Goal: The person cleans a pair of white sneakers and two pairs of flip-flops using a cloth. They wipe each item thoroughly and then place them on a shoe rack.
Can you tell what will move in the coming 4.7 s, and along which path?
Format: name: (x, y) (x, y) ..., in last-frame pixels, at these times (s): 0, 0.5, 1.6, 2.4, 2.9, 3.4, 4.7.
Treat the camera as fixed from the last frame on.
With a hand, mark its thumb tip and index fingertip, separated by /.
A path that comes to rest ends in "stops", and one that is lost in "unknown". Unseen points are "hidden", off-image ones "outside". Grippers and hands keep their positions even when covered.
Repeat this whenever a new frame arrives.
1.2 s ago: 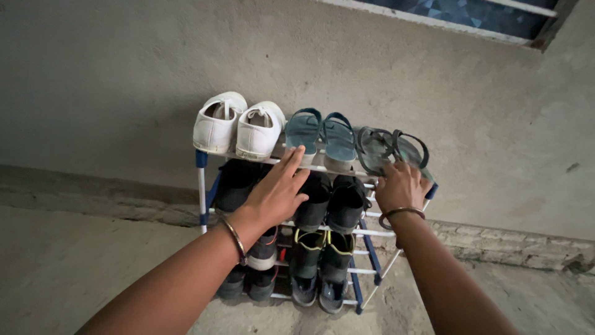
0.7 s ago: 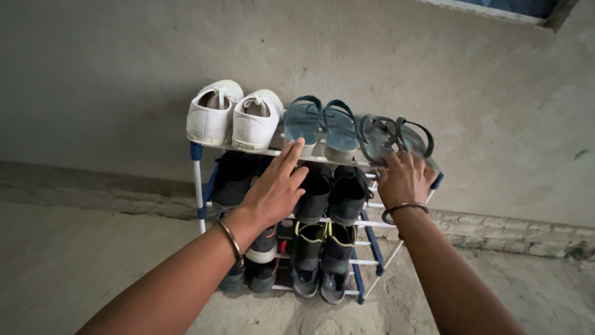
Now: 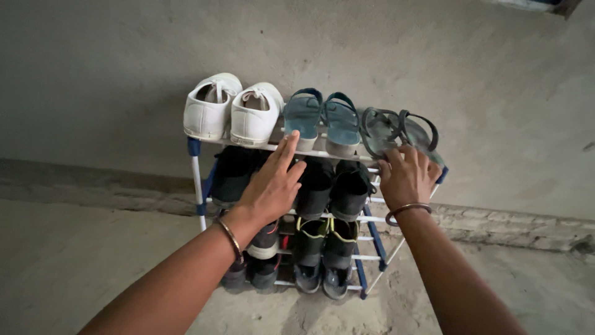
white sneaker (left of pair): (210, 108) (210, 108) (210, 108) (210, 108) (203, 92) (203, 97) (215, 99)
white sneaker (right of pair): (256, 114) (256, 114) (256, 114) (256, 114) (252, 107) (255, 111) (267, 107)
left hand: (299, 186)/(302, 165) (295, 182)/(301, 162) (222, 150)/(213, 108) (218, 142)/(204, 91) (211, 136)/(208, 91) (207, 139)/(187, 86) (216, 149)/(188, 105)
right hand: (379, 164)/(386, 154) (379, 164)/(388, 153) (346, 153)/(347, 140) (303, 144)/(295, 133) (250, 141)/(252, 100) (250, 135)/(268, 105) (210, 118)/(199, 87)

